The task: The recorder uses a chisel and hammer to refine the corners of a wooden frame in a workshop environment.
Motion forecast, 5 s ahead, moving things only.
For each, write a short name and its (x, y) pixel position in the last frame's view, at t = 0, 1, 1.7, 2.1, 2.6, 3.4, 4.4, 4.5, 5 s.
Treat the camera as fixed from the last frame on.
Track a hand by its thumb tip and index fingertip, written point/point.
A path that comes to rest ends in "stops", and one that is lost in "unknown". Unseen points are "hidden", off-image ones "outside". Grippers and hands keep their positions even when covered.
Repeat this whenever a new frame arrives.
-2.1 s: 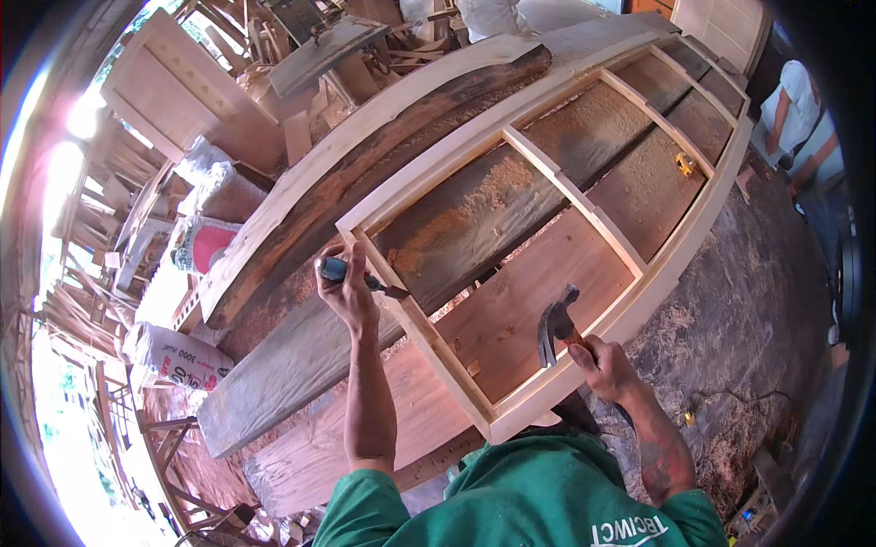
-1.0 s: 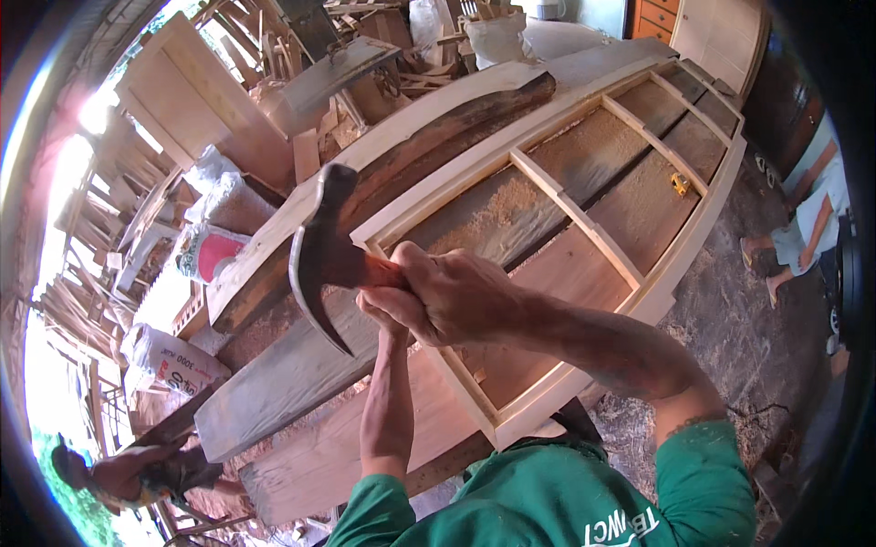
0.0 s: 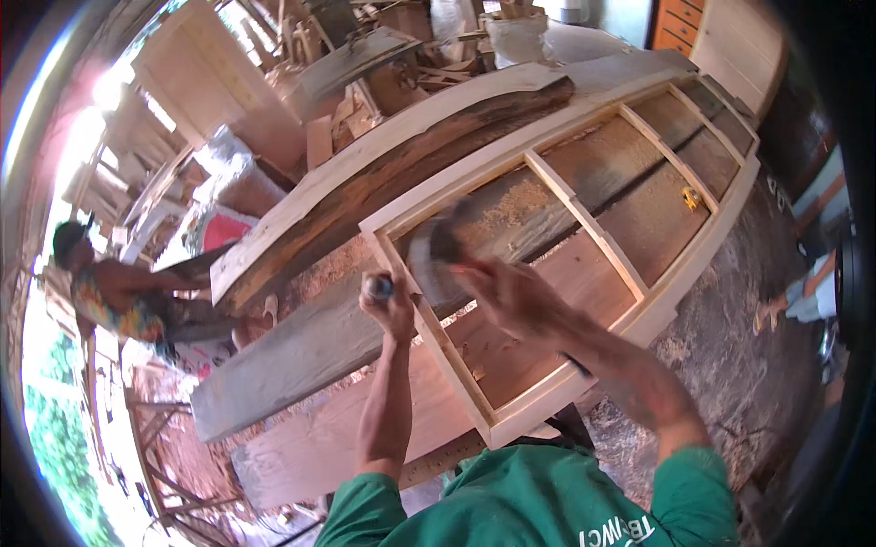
claw hammer with orange and black handle: (472, 271) (560, 357) (514, 410) (526, 435) (497, 407) (485, 419) (535, 344) (537, 342) (544, 331)
chisel with blue handle: (382, 287) (447, 350) (449, 355) (449, 355) (439, 343) (434, 343) (398, 289) (399, 292) (417, 302)
left hand: (402, 277)/(401, 280) (473, 336)/(463, 347) (473, 341)/(465, 355) (472, 343)/(464, 355) (462, 341)/(456, 350) (456, 342)/(450, 348) (404, 294)/(405, 285) (407, 296)/(407, 289) (435, 295)/(414, 288)
right hand: (463, 282)/(467, 263) (551, 364)/(554, 365) (511, 431)/(521, 410) (507, 429)/(520, 410) (502, 422)/(516, 405) (489, 430)/(506, 411) (525, 365)/(544, 354) (528, 362)/(546, 351) (539, 348)/(547, 332)

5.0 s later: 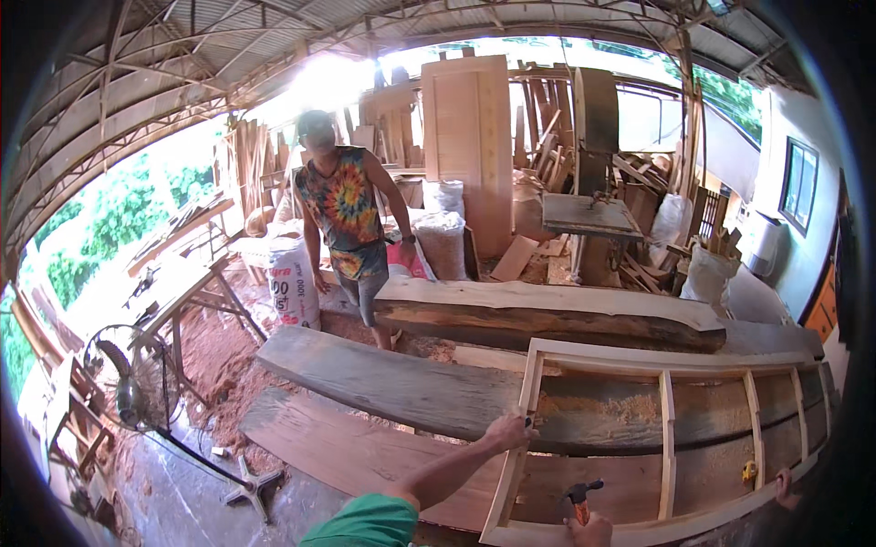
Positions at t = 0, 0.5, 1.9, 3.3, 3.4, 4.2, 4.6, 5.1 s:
claw hammer with orange and black handle: (580, 510) (588, 510) (580, 519) (579, 523) (579, 523) (581, 517) (590, 489) (588, 503)
chisel with blue handle: (515, 428) (516, 431) (502, 443) (529, 379) stops
left hand: (531, 433)/(520, 417) (537, 435)/(533, 414) (517, 446)/(508, 422) (548, 369)/(538, 382) (549, 369)/(538, 383) (548, 369)/(540, 380) (539, 347)/(533, 359) (548, 367)/(539, 378)
right hand: (569, 519)/(581, 514) (575, 519)/(589, 523) (568, 525)/(582, 533) (568, 528)/(580, 536) (568, 528)/(579, 536) (573, 522)/(577, 531) (584, 494)/(589, 496) (581, 511)/(587, 510)

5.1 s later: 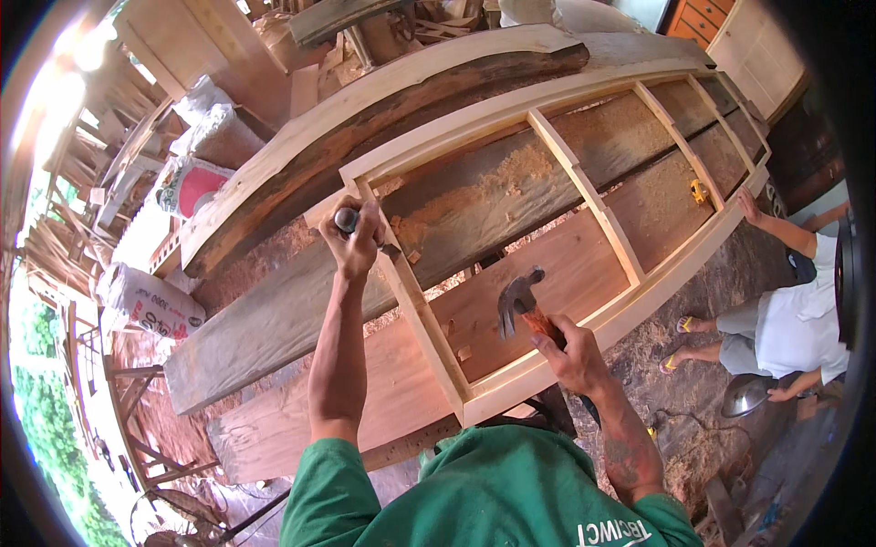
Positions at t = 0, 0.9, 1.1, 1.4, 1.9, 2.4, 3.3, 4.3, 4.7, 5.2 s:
claw hammer with orange and black handle: (538, 321) (387, 226) (344, 195) (379, 203) (579, 336) (571, 350) (576, 348) (489, 366) (476, 384) (489, 427)
chisel with blue handle: (359, 227) (360, 218) (360, 216) (358, 210) (361, 250) (400, 279) (435, 315) (428, 319) (426, 312) (427, 328)
left hand: (370, 203)/(372, 221) (393, 205)/(382, 204) (381, 208)/(376, 208) (371, 190)/(370, 191) (326, 200)/(331, 208) (417, 281)/(407, 275) (473, 328)/(464, 323) (460, 324)/(450, 328) (455, 325)/(448, 327) (452, 338)/(444, 339)
right hand: (536, 339)/(542, 327) (392, 239)/(349, 206) (364, 227)/(323, 170) (398, 235)/(372, 192) (574, 343)/(578, 315) (567, 361)/(578, 332) (571, 354)/(580, 332) (493, 391)/(494, 375) (476, 403)/(481, 390) (486, 443)/(489, 421)

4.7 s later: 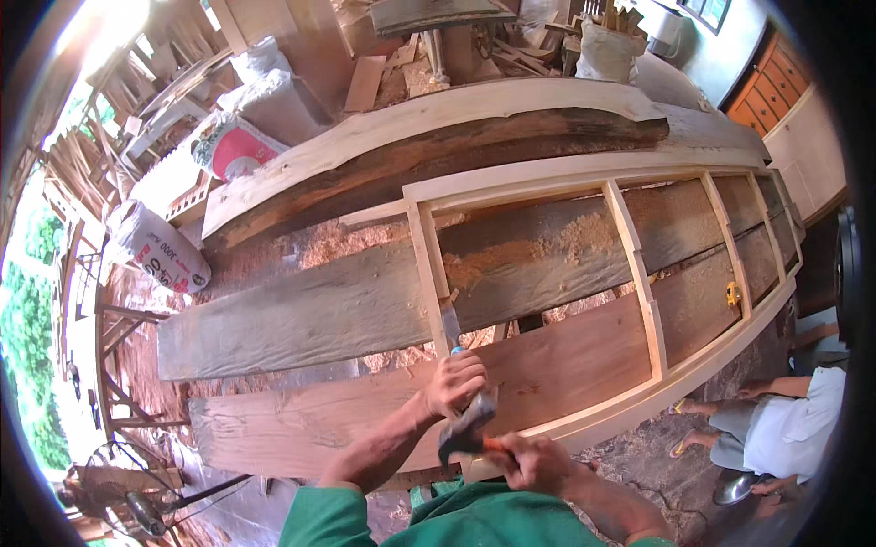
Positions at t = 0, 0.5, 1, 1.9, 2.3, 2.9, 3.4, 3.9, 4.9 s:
claw hammer with orange and black handle: (493, 444) (496, 489) (537, 473) (538, 519) (518, 452) (515, 501) (511, 442) (508, 483) (528, 478)
chisel with blue handle: (458, 360) (458, 380) (442, 363) (472, 375) (468, 369) (462, 369) (456, 370) stops
left hand: (484, 379)/(478, 382) (481, 395)/(474, 396) (459, 373)/(450, 373) (495, 386)/(485, 380) (490, 376)/(483, 375) (481, 376)/(475, 376) (480, 371)/(472, 375) stops
right hand: (488, 463)/(495, 450) (490, 503)/(498, 484) (536, 484)/(535, 475) (514, 493)/(516, 480) (509, 462)/(512, 453) (508, 476)/(523, 469) (507, 457)/(528, 448) (505, 472)/(531, 453) (514, 491)/(536, 467)

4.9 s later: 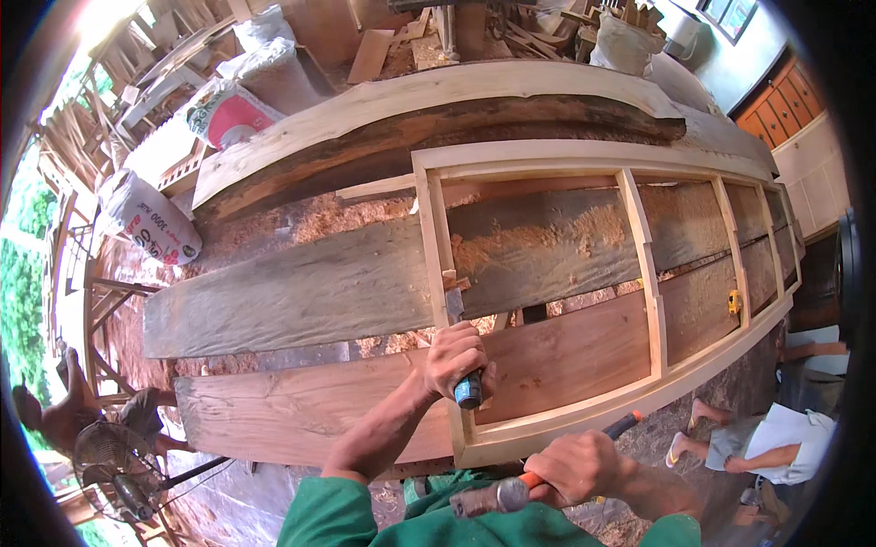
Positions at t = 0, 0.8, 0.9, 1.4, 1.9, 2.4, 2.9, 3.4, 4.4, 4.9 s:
claw hammer with orange and black handle: (534, 480) (522, 432) (516, 427) (525, 434) (512, 472) (508, 414) (523, 464) (538, 459) (533, 475) (511, 407)
chisel with blue handle: (461, 358) (464, 356) (463, 356) (461, 350) (459, 343) (453, 334) (445, 296) (450, 338) (458, 339) (454, 332)
left hand: (487, 361)/(478, 365) (486, 360)/(478, 365) (486, 361)/(476, 365) (483, 357)/(475, 362) (483, 349)/(476, 352) (479, 352)/(473, 352) (462, 295)/(452, 301) (479, 342)/(465, 344) (486, 347)/(477, 351) (482, 347)/(470, 342)
right hand: (519, 492)/(542, 469) (513, 445)/(541, 434) (513, 445)/(541, 434) (515, 441)/(542, 431) (509, 462)/(541, 447) (504, 432)/(532, 422) (514, 481)/(540, 466) (529, 474)/(548, 458) (516, 455)/(534, 446) (506, 431)/(531, 421)

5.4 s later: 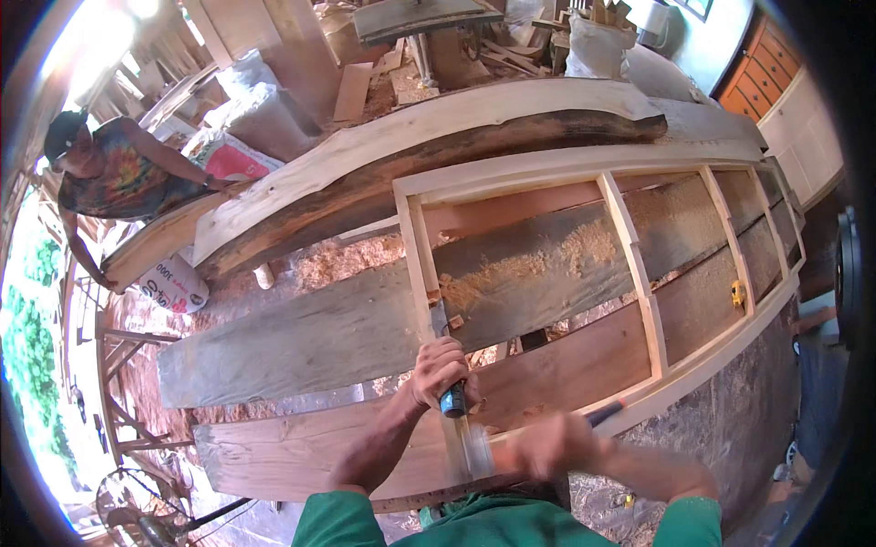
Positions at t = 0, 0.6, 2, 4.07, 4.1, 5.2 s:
claw hammer with orange and black handle: (513, 454) (496, 434) (544, 467) (577, 527) (577, 528) (642, 435)
chisel with blue handle: (446, 366) (441, 356) (393, 266) (436, 368) (436, 372) (445, 379)
long wooden frame with crossbars: (641, 271) (641, 271) (641, 271) (657, 301) (655, 304) (645, 287)
left hand: (465, 373)/(460, 376) (460, 369)/(455, 374) (406, 248)/(403, 258) (447, 377)/(424, 372) (449, 380)/(423, 372) (455, 390)/(420, 347)
right hand: (500, 451)/(524, 443) (497, 445)/(519, 435) (532, 484)/(552, 470) (568, 529)/(570, 522) (567, 529)/(570, 523) (678, 398)/(671, 404)

